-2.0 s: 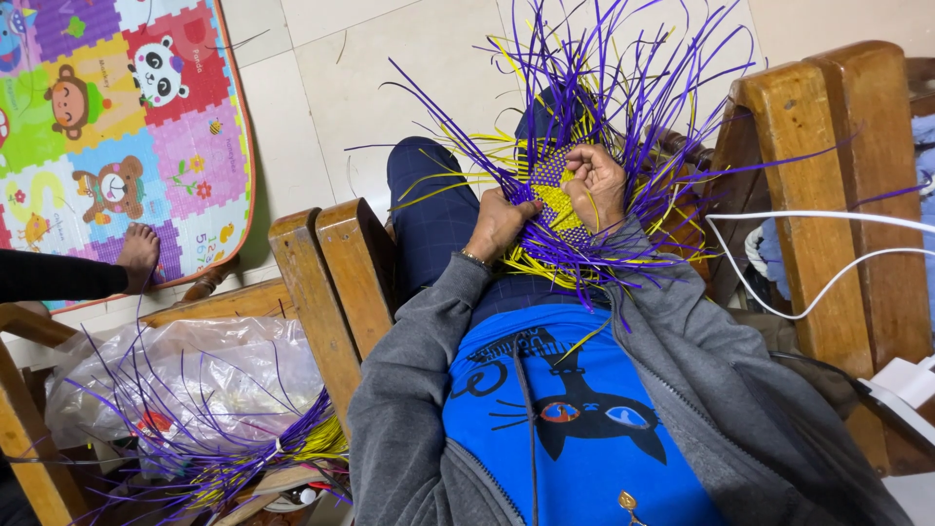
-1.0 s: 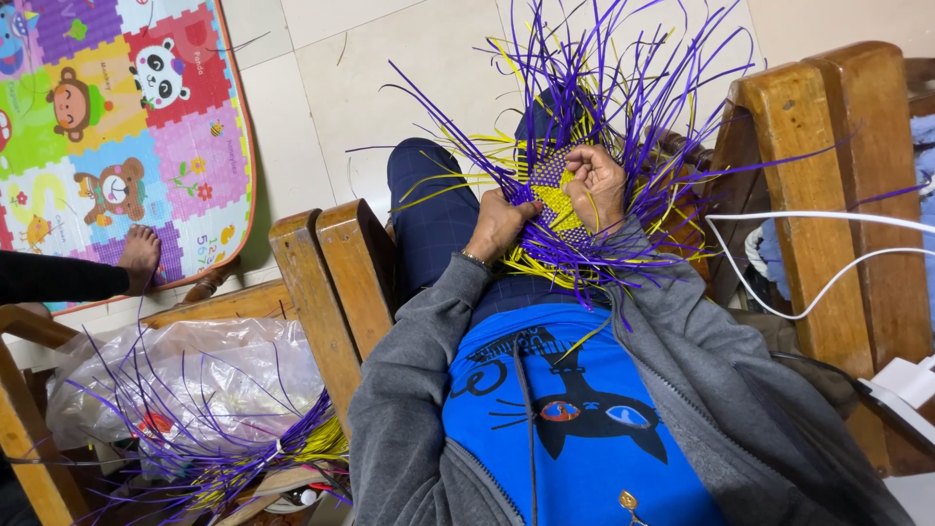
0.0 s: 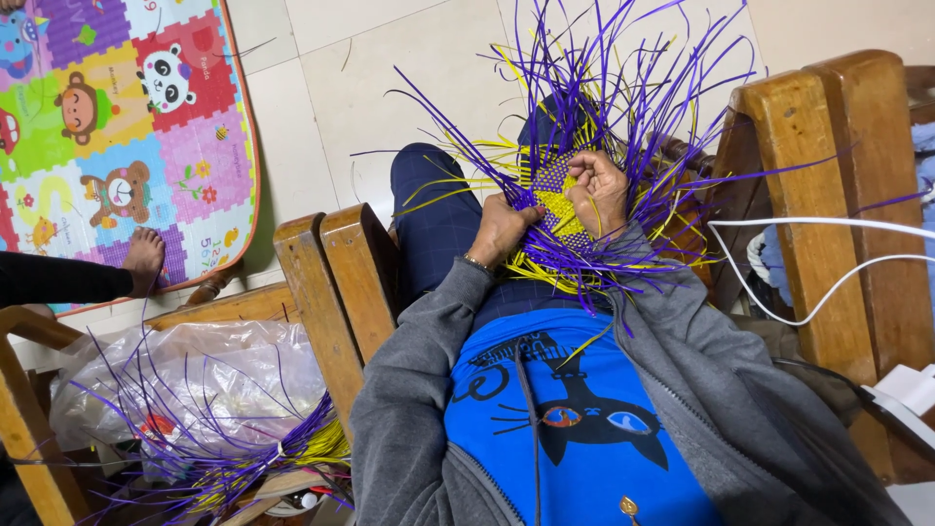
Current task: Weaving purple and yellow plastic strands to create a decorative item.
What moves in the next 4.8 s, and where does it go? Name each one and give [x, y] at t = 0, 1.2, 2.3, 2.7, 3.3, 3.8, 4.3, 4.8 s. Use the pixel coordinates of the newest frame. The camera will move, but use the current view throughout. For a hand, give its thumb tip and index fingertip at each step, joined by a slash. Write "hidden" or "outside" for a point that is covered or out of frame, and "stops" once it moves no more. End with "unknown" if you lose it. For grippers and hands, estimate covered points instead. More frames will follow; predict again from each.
purple and yellow woven piece: [567, 202] [566, 200] [573, 197] [569, 190] [565, 192] [538, 191] [586, 195] [581, 190]
tied bundle of purple strands: [269, 457] [269, 457] [269, 457] [269, 457] [269, 457] [269, 457] [274, 435] [244, 454]
left hand: [554, 208]/[544, 206] [556, 206]/[544, 205] [550, 201]/[541, 202] [511, 178]/[517, 187] [342, 123]/[339, 118] [177, 388]/[177, 401] [328, 428]/[321, 403] [271, 441]/[269, 427]
right hand: [570, 187]/[570, 161] [567, 185]/[570, 160] [535, 191]/[541, 172] [514, 272]/[519, 242] [515, 267]/[514, 244] [510, 247]/[509, 225] [532, 253]/[518, 238] [509, 237]/[517, 205]

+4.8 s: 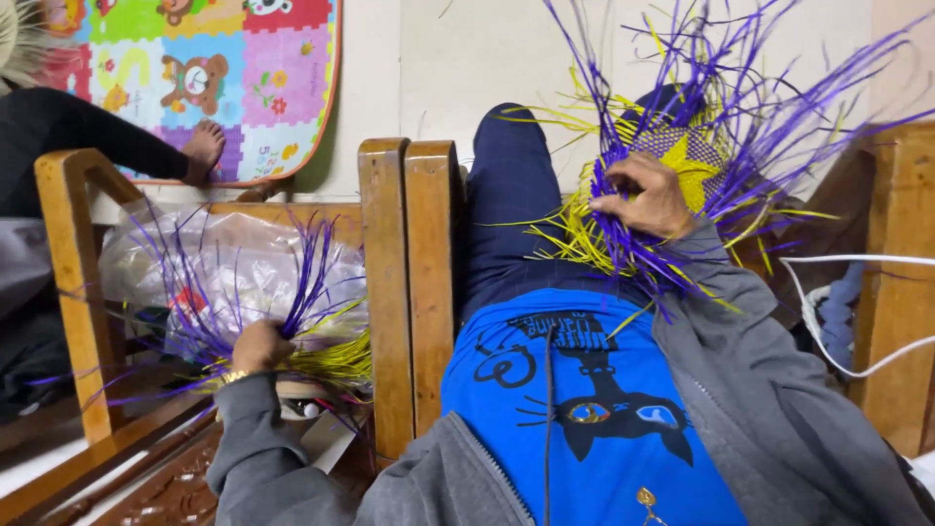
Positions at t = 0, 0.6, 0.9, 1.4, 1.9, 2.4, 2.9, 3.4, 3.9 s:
purple and yellow woven piece: [678, 175] [669, 171] [674, 175] [677, 178] [676, 176] [680, 174] [688, 185] [698, 169] [684, 174]
tied bundle of purple strands: [266, 345] [350, 283] [405, 277] [415, 278] [280, 299] [284, 344] [301, 345] stops
left hand: [291, 343]/[291, 330] [376, 275]/[384, 260] [431, 284]/[442, 260] [437, 280]/[452, 265] [293, 313]/[310, 304] [316, 303]/[329, 272] [645, 178]/[638, 176] [634, 170]/[635, 166] [634, 168]/[610, 174]
right hand: [588, 204]/[605, 175] [580, 200]/[591, 171] [562, 237]/[564, 212] [556, 237]/[557, 220] [567, 212]/[576, 197] [613, 219]/[615, 187] [657, 233]/[640, 213] [680, 218]/[658, 208] [628, 248]/[631, 211]

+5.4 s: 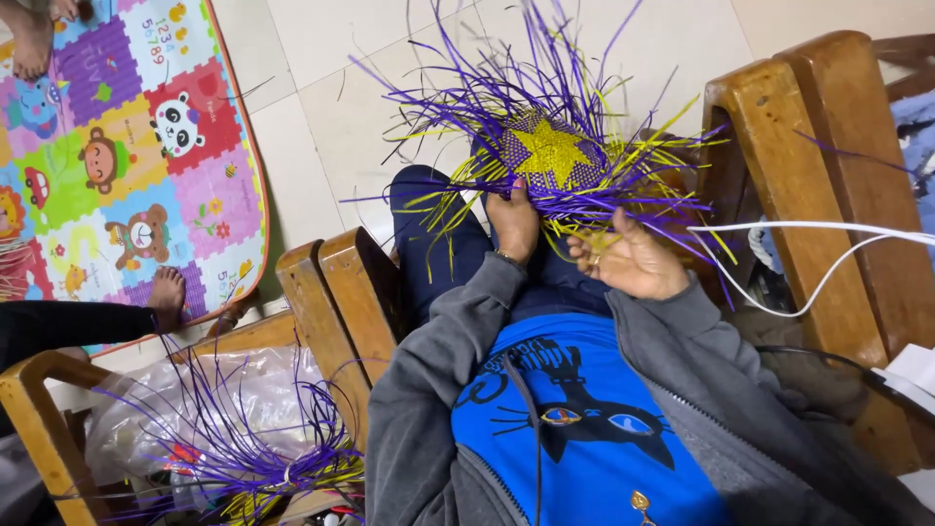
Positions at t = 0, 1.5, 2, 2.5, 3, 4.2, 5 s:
purple and yellow woven piece: [552, 155] [575, 204] [583, 207] [576, 206] [575, 206] [569, 204] [579, 197]
left hand: [521, 175]/[518, 182] [530, 206]/[531, 191] [533, 203]/[532, 207] [536, 201]/[536, 214] [531, 202]/[537, 206] [525, 199]/[525, 197] [526, 203]/[530, 208]
right hand: [618, 209]/[583, 231] [538, 199]/[528, 197] [489, 283]/[493, 285] [549, 213]/[539, 197] [541, 219]/[525, 193] [510, 195]/[511, 185] [540, 199]/[533, 202]

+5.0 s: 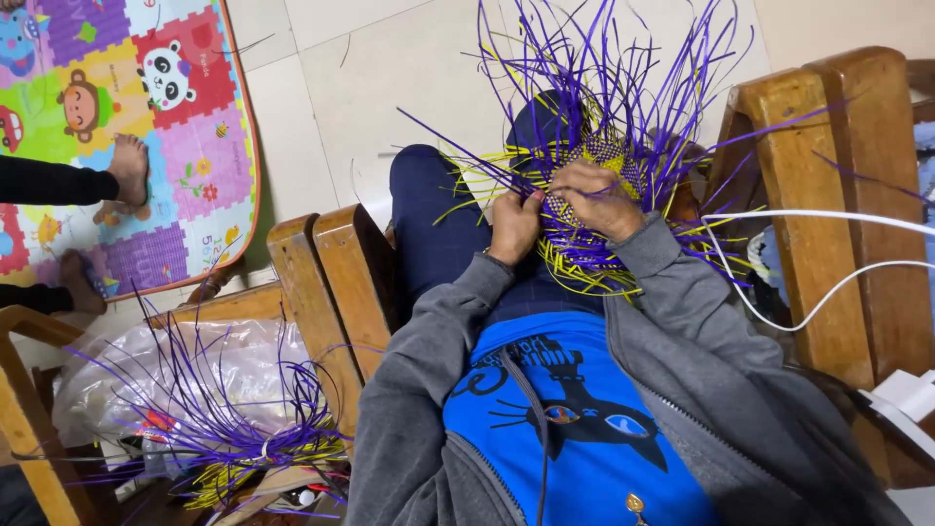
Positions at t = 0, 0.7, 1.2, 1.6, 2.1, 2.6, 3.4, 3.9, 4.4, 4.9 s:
left hand: [537, 190]/[541, 196] [540, 183]/[545, 182] [543, 185]/[547, 188] [540, 194]/[542, 204] [550, 184]/[552, 188] [529, 203]/[532, 204] [537, 216]/[540, 215] [540, 208]/[543, 210] stops
right hand: [555, 188]/[547, 190] [537, 185]/[532, 182] [548, 198]/[541, 200] [537, 180]/[534, 177] [550, 215]/[555, 184] [557, 202]/[554, 187] [555, 212]/[549, 191] [554, 199]/[551, 193] [535, 192]/[533, 194] [563, 216]/[558, 221]

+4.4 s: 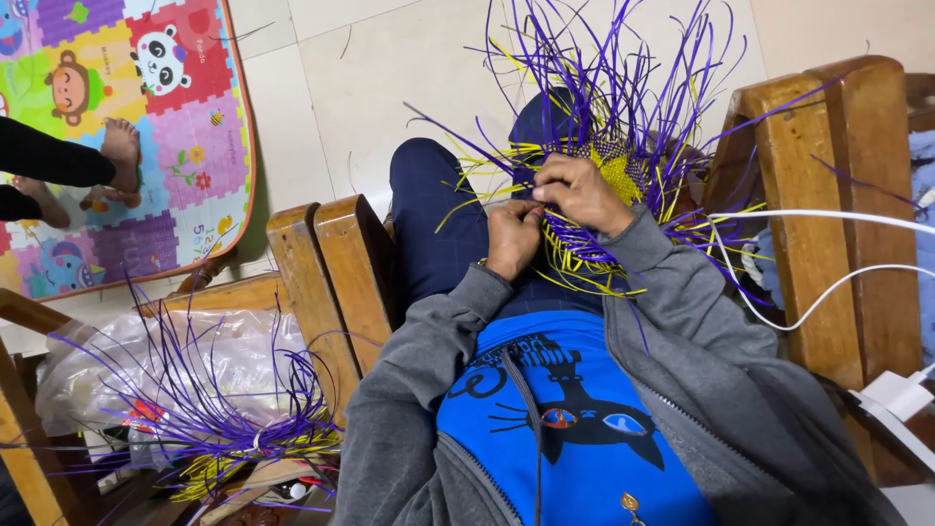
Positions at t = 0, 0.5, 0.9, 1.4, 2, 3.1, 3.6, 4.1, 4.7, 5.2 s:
purple and yellow woven piece: [599, 186] [603, 188] [602, 188] [599, 185] [598, 187] [599, 185] [600, 188] [596, 185] [593, 179] [597, 166]
right hand: [537, 190]/[535, 192] [564, 214]/[559, 220] [557, 212]/[559, 216] [537, 205]/[530, 200] [543, 211]/[535, 211] [568, 201]/[566, 208] [566, 211]/[560, 212] [552, 203]/[546, 191] [531, 194]/[532, 194] [535, 174]/[537, 178]

